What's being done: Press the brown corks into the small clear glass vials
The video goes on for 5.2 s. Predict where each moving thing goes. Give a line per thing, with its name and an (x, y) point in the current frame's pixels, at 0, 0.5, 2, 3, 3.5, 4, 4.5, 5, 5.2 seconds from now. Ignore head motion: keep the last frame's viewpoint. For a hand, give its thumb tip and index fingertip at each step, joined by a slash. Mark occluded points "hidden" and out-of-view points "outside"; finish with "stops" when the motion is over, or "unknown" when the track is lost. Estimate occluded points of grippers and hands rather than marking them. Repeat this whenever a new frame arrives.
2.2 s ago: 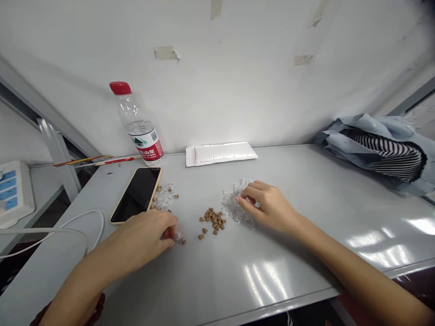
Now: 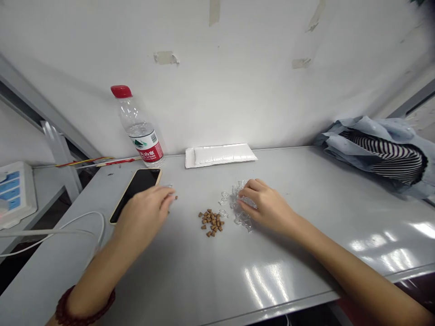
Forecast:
left hand: (171, 196)/(176, 195) (174, 199)/(180, 200) (205, 222)/(208, 218) (170, 190)/(172, 183) (204, 209)/(211, 200) (212, 219)/(215, 210) (161, 187)/(165, 182) (178, 193)/(181, 188) (194, 194)/(195, 191)
right hand: (242, 201)/(241, 202) (241, 200)/(240, 200) (236, 210)/(236, 214) (238, 207)/(237, 207) (228, 218)/(225, 208) (229, 218)/(223, 216) (237, 204)/(235, 206) (235, 210)/(232, 211) (233, 210)/(230, 211)

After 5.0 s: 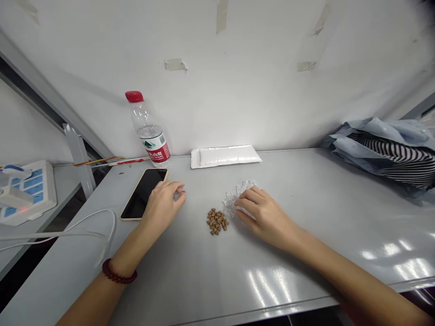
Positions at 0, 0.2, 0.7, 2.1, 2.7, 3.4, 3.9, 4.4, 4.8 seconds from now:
left hand: (183, 192)/(186, 187) (199, 193)/(200, 190) (227, 215)/(231, 221) (174, 192)/(174, 182) (192, 198)/(196, 193) (222, 212)/(218, 226) (186, 195)/(191, 190) (166, 201)/(171, 197) (172, 206)/(173, 209)
right hand: (238, 209)/(236, 211) (236, 209)/(233, 210) (234, 216)/(225, 219) (241, 204)/(238, 205) (238, 206)/(236, 209) (232, 229)/(224, 222) (242, 206)/(238, 206) stops

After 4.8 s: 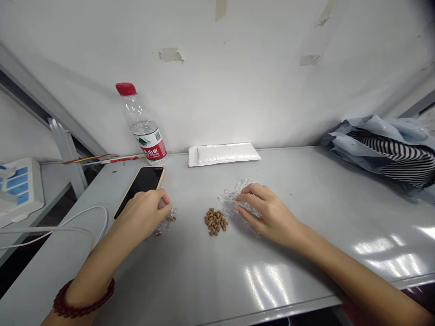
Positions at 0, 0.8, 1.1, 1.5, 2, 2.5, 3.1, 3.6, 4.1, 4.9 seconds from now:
left hand: (169, 206)/(169, 209) (223, 213)/(218, 212) (219, 207)/(209, 205) (209, 208)/(206, 209) (175, 214)/(175, 208) (217, 215)/(219, 215) (221, 217)/(218, 225) (171, 199)/(170, 202) unknown
right hand: (241, 205)/(235, 204) (229, 225)/(229, 227) (229, 221)/(230, 226) (238, 204)/(239, 207) (243, 200)/(242, 203) (231, 229)/(224, 217) (238, 215)/(234, 214) (244, 200)/(242, 200) (242, 202)/(237, 200) (226, 237)/(221, 236)

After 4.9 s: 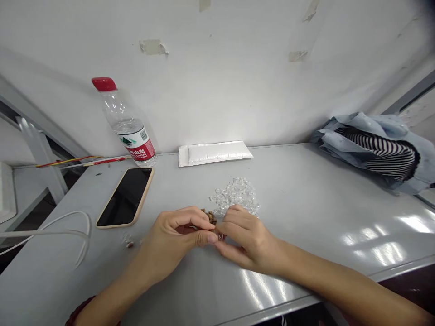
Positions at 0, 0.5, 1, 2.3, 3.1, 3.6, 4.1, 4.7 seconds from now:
small clear glass vial: hidden hidden hidden (221, 233) (235, 198) hidden hidden hidden
left hand: (219, 235)/(217, 237) (204, 222)/(207, 219) (141, 225)/(144, 221) (217, 230)/(214, 238) (208, 224)/(209, 230) (166, 232)/(166, 225) unknown
right hand: (215, 240)/(211, 239) (231, 201)/(232, 206) (235, 195)/(235, 196) (225, 238)/(219, 238) (236, 202)/(238, 209) (236, 196)/(251, 208) (233, 197)/(243, 211) (215, 234)/(221, 246)

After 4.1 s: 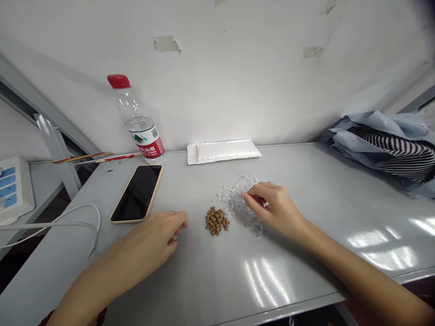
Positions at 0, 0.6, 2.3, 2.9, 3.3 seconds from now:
small clear glass vial: (143, 236) (143, 236) hidden hidden (226, 222)
right hand: (245, 195)/(254, 210) (229, 232)/(233, 243) (248, 196)/(242, 197) (236, 219)/(227, 217) (227, 229)/(223, 222)

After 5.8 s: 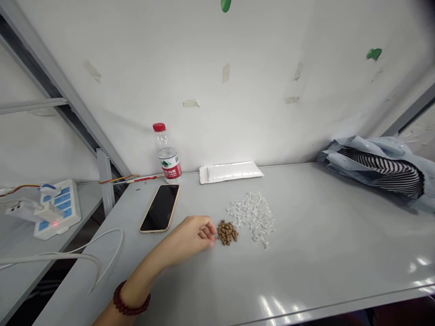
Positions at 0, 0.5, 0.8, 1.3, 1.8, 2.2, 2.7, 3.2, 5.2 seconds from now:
smartphone in a beige case: (160, 208) (160, 208) (166, 198) (164, 212) (169, 208) (164, 174) (167, 174) (168, 176) hidden
left hand: (211, 241)/(213, 238) (197, 207)/(198, 210) (176, 200)/(166, 193) (169, 198)/(160, 195) (179, 213)/(163, 204) (181, 183)/(152, 173) (181, 180)/(156, 171) (160, 170)/(165, 175) unknown

